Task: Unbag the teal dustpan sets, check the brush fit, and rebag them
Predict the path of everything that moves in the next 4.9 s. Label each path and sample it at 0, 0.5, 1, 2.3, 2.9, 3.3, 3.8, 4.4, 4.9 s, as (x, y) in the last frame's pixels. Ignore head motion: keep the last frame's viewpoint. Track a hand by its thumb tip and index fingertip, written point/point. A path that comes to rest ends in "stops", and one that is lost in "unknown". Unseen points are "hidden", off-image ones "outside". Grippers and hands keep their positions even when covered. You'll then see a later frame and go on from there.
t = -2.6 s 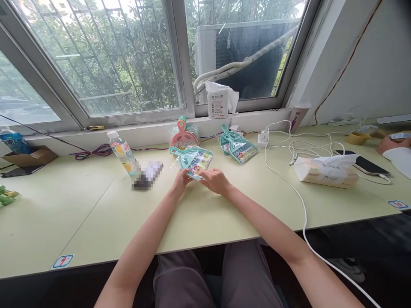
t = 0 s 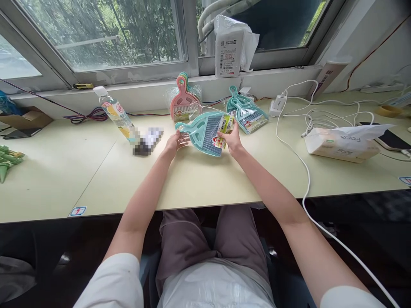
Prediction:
teal dustpan: (208, 133) (206, 143) (218, 131) (206, 147) (206, 152) (193, 143) (192, 146) (197, 148) (217, 154)
teal hand brush with blue bristles: (207, 133) (204, 143) (217, 131) (205, 144) (218, 148) (225, 149) (226, 148) (228, 144) (216, 152)
clear plastic bag: (199, 133) (187, 141) hidden (149, 141) stops
colorful paper label card: (223, 131) (220, 135) (233, 127) hidden (239, 143) stops
right hand: (216, 131)/(230, 117) (211, 136)/(216, 123) (225, 128)/(232, 121) (220, 131)/(218, 128) unknown

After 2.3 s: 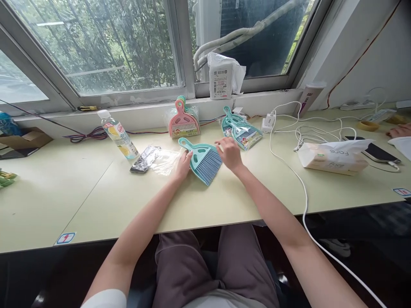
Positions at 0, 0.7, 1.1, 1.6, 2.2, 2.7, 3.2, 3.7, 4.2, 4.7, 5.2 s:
teal dustpan: (204, 163) (205, 168) (192, 159) (191, 162) (195, 164) (215, 170) (214, 169) (215, 169) (215, 169) (215, 169) (213, 159)
teal hand brush with blue bristles: (203, 160) (216, 163) (223, 165) (224, 163) (226, 159) (214, 167) (213, 168) (214, 168) (214, 168) (214, 168) (212, 158)
colorful paper label card: hidden (237, 159) (237, 159) (237, 159) (237, 159) (237, 159) (237, 159) (237, 159) (237, 159) (237, 159) (228, 155)
left hand: (192, 152)/(195, 154) (195, 153)/(199, 154) (176, 151)/(179, 156) (175, 154)/(177, 157) (179, 158)/(180, 162) (200, 163)/(198, 169) (192, 163)/(198, 161) (193, 163)/(198, 164) (192, 164)/(196, 165) (192, 162)/(197, 163) (202, 156)/(202, 148)

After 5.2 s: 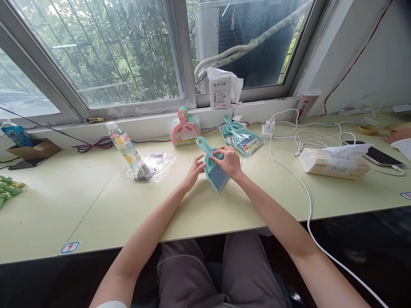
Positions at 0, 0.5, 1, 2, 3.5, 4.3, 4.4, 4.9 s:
teal dustpan: (215, 166) (199, 164) (196, 161) (205, 163) (202, 158) stops
teal hand brush with blue bristles: (214, 165) (197, 161) (195, 159) (204, 162) (200, 157) stops
colorful paper label card: (230, 161) (223, 158) (222, 176) (209, 171) (209, 161) stops
left hand: (205, 163)/(204, 155) (190, 161)/(190, 161) (193, 163)/(190, 160) (204, 170)/(202, 161) (203, 168)/(196, 157) (196, 160)/(195, 157) (186, 153)/(189, 154) (175, 165)/(180, 163)
right hand: (211, 157)/(213, 157) (223, 160)/(220, 154) (217, 172)/(213, 164) (208, 161)/(212, 154) (210, 161)/(213, 157) stops

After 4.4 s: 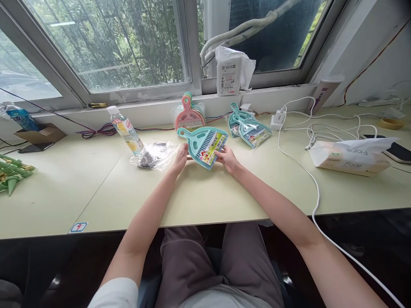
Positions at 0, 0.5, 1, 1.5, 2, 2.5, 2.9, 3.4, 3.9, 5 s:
clear plastic bag: (156, 155) (159, 154) (173, 151) (171, 148) (173, 142) (179, 143) (189, 138) (192, 130) (189, 134) (197, 133)
left hand: (188, 142)/(192, 143) (178, 154)/(182, 152) (180, 154)/(186, 157) (176, 154)/(179, 153) (168, 148)/(169, 146) (181, 148)/(184, 146) (191, 149)/(192, 148) (190, 146)/(183, 139) (190, 144)/(188, 136) (199, 151)/(200, 146)

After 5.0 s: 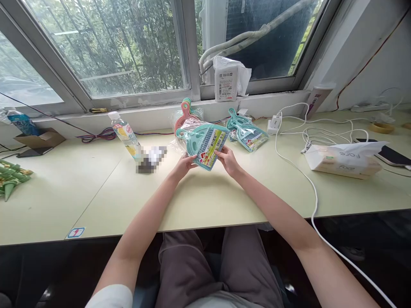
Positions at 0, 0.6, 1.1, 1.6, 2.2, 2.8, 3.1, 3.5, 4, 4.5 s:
teal dustpan: (207, 144) (208, 146) (208, 146) (210, 149) (210, 150) (212, 151) (209, 149) (203, 146) (206, 149) (207, 147)
teal hand brush with blue bristles: (205, 143) (206, 145) (206, 146) (209, 149) (209, 149) (210, 150) (208, 148) (202, 145) (205, 148) (206, 146)
clear plastic bag: (196, 138) (198, 142) (201, 143) (204, 146) (204, 146) (206, 147) (203, 146) (198, 142) (201, 144) (201, 141)
left hand: (198, 155)/(199, 150) (203, 158)/(201, 150) (202, 159)/(200, 149) (203, 161)/(203, 153) (204, 161)/(203, 152) (205, 162)/(203, 153) (203, 160)/(202, 152) stops
right hand: (214, 151)/(213, 146) (215, 151)/(214, 146) (228, 142)/(222, 142) (224, 147)/(224, 144) (224, 147)/(227, 149) (231, 144)/(229, 149) (231, 141)/(231, 144) (222, 142)/(218, 150) (214, 150)/(215, 148) (215, 151)/(215, 148)

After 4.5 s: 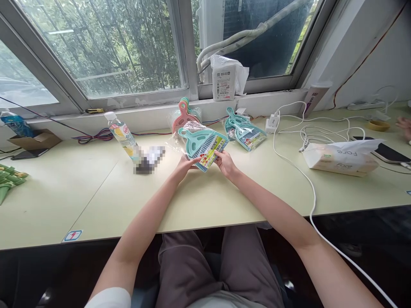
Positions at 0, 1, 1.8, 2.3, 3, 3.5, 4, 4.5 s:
clear plastic bag: (200, 141) (200, 141) (203, 139) (203, 136) (205, 135) stops
left hand: (202, 159)/(199, 150) (194, 152)/(197, 150) (200, 155)/(199, 148) (200, 154)/(187, 141) (200, 151)/(190, 141) (204, 157)/(199, 150) (204, 161)/(199, 151) (203, 161)/(199, 148)
right hand: (214, 151)/(214, 148) (210, 153)/(210, 151) (210, 151)/(211, 151) (211, 150)/(213, 149) (212, 149)/(213, 148) (211, 151)/(212, 150) (222, 148)/(219, 150) (223, 146)/(220, 149)

